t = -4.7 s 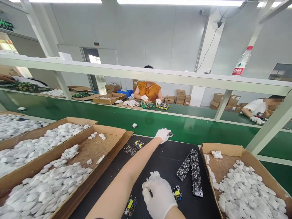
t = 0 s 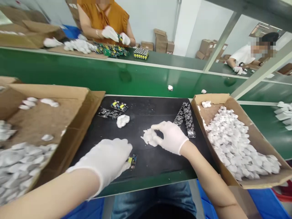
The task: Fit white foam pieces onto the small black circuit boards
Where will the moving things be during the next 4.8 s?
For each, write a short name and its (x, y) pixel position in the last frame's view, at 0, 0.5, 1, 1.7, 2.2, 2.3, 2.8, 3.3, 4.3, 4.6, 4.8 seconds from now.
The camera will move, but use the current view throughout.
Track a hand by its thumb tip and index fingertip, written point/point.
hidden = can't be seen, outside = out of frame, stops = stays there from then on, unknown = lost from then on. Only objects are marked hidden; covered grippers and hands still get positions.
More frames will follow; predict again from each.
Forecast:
small black circuit board with yellow transformer: (132, 162) (128, 156) stops
larger clump of white foam: (149, 137) (149, 134) (143, 141) (144, 134) (144, 132) (144, 132) (141, 131) (141, 135) (149, 122) stops
left hand: (127, 163)/(126, 154) (140, 142)/(146, 131) (139, 143)/(145, 143) (142, 140)/(146, 133) (141, 134)/(140, 129) (143, 136)/(141, 130) (137, 129)/(139, 127) (142, 136)/(140, 130) (141, 136)/(150, 126) (125, 116)/(124, 116) (128, 120)/(129, 123)
right hand: (153, 137)/(151, 130) (152, 140)/(149, 125) (149, 140)/(148, 128) (144, 146)/(147, 123) (144, 143)/(146, 121) (144, 143)/(146, 122) (143, 139)/(146, 121) (149, 142)/(141, 124) (148, 134)/(145, 130) (146, 134)/(147, 130) (154, 126)/(154, 130)

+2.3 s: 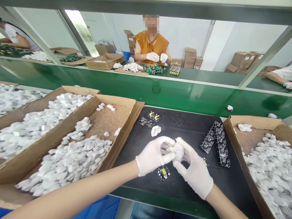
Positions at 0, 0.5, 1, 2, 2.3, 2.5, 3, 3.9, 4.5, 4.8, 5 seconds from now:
small black circuit board with yellow transformer: (163, 173) (163, 173) (163, 173) (163, 173) (163, 173) (163, 173) (163, 173) (163, 173) (163, 173) (164, 173) (165, 167)
larger clump of white foam: (177, 151) (177, 151) (175, 154) (184, 144) stops
smaller clump of white foam: (156, 131) (156, 131) (156, 131) (156, 131) (156, 130) (158, 131) (169, 156) (172, 161) (159, 145) (154, 139) (154, 139)
white foam piece: hidden hidden hidden hidden hidden hidden hidden (179, 153) (185, 149) (182, 148) (182, 147)
left hand: (175, 155)/(173, 147) (175, 149)/(173, 145) (175, 154)/(172, 147) (175, 155)/(182, 145) (159, 129)/(157, 128) (160, 133)/(161, 136) (176, 156)/(173, 150) (177, 154)/(174, 150) (164, 154)/(168, 147) (159, 176)/(167, 167) (157, 159)/(169, 151)
right hand: (175, 161)/(177, 140) (176, 159)/(178, 139) (179, 161)/(174, 142) (179, 153)/(176, 148) (179, 154)/(179, 148) (188, 147)/(186, 151) (176, 157)/(174, 150) (182, 151)/(179, 155) (190, 153)/(187, 146) (184, 153)/(184, 147) (185, 145)/(179, 149)

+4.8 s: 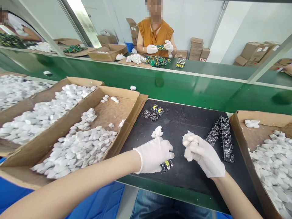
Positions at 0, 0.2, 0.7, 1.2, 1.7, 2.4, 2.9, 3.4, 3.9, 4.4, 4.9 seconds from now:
small black circuit board with yellow transformer: (167, 164) (168, 159) (169, 152) (170, 146) (177, 154) (178, 160) (179, 161) (182, 163) (182, 162) (182, 153) (184, 161)
white foam piece: (187, 142) (186, 141) (186, 140) (183, 146) (183, 153) (185, 159) (183, 161) (184, 160) (184, 158) (184, 157) (186, 162)
left hand: (162, 167)/(170, 159) (160, 151)/(172, 144) (167, 159)/(172, 140) (166, 148)/(172, 140) (174, 158)/(178, 148) (179, 159)/(185, 151) (181, 163)/(185, 155) (184, 167)/(179, 162) (183, 169)/(179, 163) (179, 159)/(185, 143) (182, 169)/(187, 151)
right hand: (189, 147)/(188, 140) (189, 138)/(183, 142) (193, 140)/(183, 133) (183, 149)/(178, 143) (183, 150)/(177, 143) (187, 147)/(180, 154) (183, 155)/(178, 158) (183, 156)/(174, 157) (179, 159)/(175, 159) (185, 155)/(185, 162) (179, 162)/(181, 166)

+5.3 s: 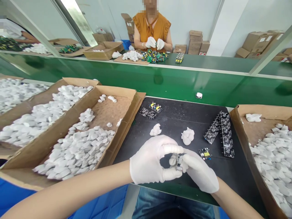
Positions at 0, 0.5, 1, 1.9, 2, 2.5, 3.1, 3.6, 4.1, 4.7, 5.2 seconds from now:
small black circuit board with yellow transformer: (179, 162) (180, 151) (176, 151) (179, 153) (179, 153) (180, 164) (178, 157) stops
white foam piece: (183, 157) (182, 154) (178, 152) (179, 152) (179, 154) (177, 164) (176, 160) (177, 161) (178, 161) (179, 160) (180, 160)
left hand: (180, 168)/(186, 152) (179, 162)/(184, 142) (178, 157)/(176, 147) (179, 159)/(184, 144) (177, 162)/(186, 145) (181, 170)/(190, 155) (178, 169)/(186, 152) (180, 160)/(184, 158) (182, 164)/(183, 154) (179, 168)/(184, 150) (178, 163)/(186, 151)
right hand: (179, 154)/(174, 165) (178, 149)/(180, 159) (178, 153)/(174, 165) (178, 151)/(172, 159) (176, 153)/(170, 158) (183, 154)/(169, 173) (180, 159)/(168, 172) (178, 161)/(165, 172) (177, 154)/(169, 182) (177, 155)/(162, 164) unknown

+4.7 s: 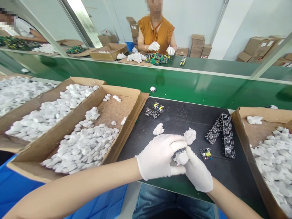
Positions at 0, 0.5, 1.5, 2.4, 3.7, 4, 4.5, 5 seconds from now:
white foam piece: (182, 158) (183, 157) (181, 158) (179, 155) (177, 158) (181, 157) (179, 152) (174, 143)
left hand: (182, 166)/(187, 148) (181, 161)/(189, 149) (182, 162)/(189, 154) (182, 161)/(186, 151) (185, 163)/(185, 155) (185, 166)/(188, 149) (185, 166)/(185, 148) (181, 148)/(180, 149)

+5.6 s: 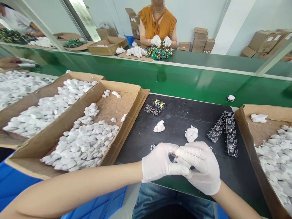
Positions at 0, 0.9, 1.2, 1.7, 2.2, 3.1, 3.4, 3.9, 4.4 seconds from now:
small black circuit board with yellow transformer: hidden hidden hidden hidden (193, 97) (223, 106) stops
larger clump of white foam: (192, 134) (192, 134) (192, 134) (192, 134) (192, 134) (187, 146) (183, 143) (183, 152) (182, 148)
white foam piece: (180, 150) (182, 160) (183, 157) (180, 144) (194, 131) (223, 103) stops
left hand: (191, 174)/(183, 168) (186, 166)/(188, 147) (188, 162)/(189, 148) (180, 154)/(182, 120) (162, 123)/(163, 119) (173, 137)/(178, 130) (175, 148)/(180, 138) (176, 148)/(187, 145) (178, 150)/(180, 149)
right hand: (178, 161)/(176, 152) (185, 150)/(180, 131) (182, 156)/(175, 151) (180, 137)/(177, 132) (193, 92)/(195, 90) (195, 152)/(187, 140) (185, 143)/(183, 136) (183, 153)/(180, 149) (186, 151)/(187, 137)

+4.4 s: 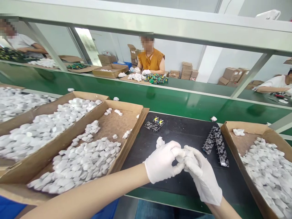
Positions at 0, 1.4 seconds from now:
left hand: (180, 160)/(182, 159) (184, 155)/(180, 148)
right hand: (187, 158)/(186, 148) (186, 150)/(184, 149)

